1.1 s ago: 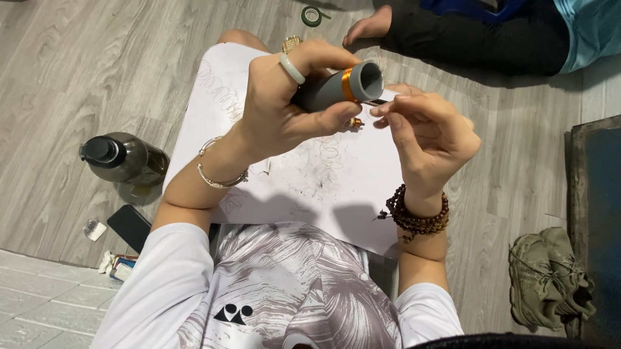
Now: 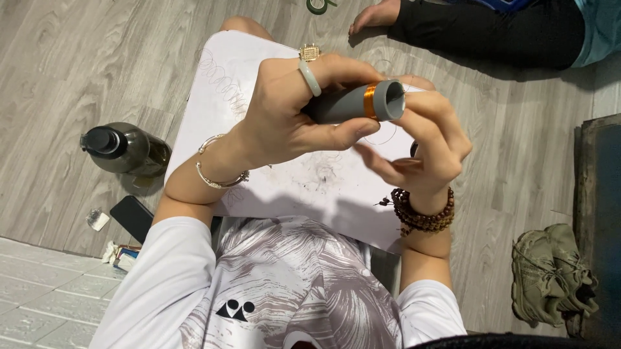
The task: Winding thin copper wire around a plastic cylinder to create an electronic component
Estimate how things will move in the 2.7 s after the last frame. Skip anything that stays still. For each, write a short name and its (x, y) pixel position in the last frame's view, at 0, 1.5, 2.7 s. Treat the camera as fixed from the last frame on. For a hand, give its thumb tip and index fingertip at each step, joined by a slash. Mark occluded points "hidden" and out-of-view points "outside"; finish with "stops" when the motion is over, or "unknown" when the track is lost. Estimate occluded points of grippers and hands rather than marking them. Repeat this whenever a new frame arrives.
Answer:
gray plastic cylinder with copper winding: (362, 103) (360, 142) (372, 106)
thin copper wire: hidden (400, 126) (416, 95)
left hand: (375, 123)/(375, 79) (361, 170)/(393, 126) (381, 127)/(385, 88)
right hand: (362, 146)/(387, 107) (406, 127)/(397, 142) (375, 119)/(390, 126)

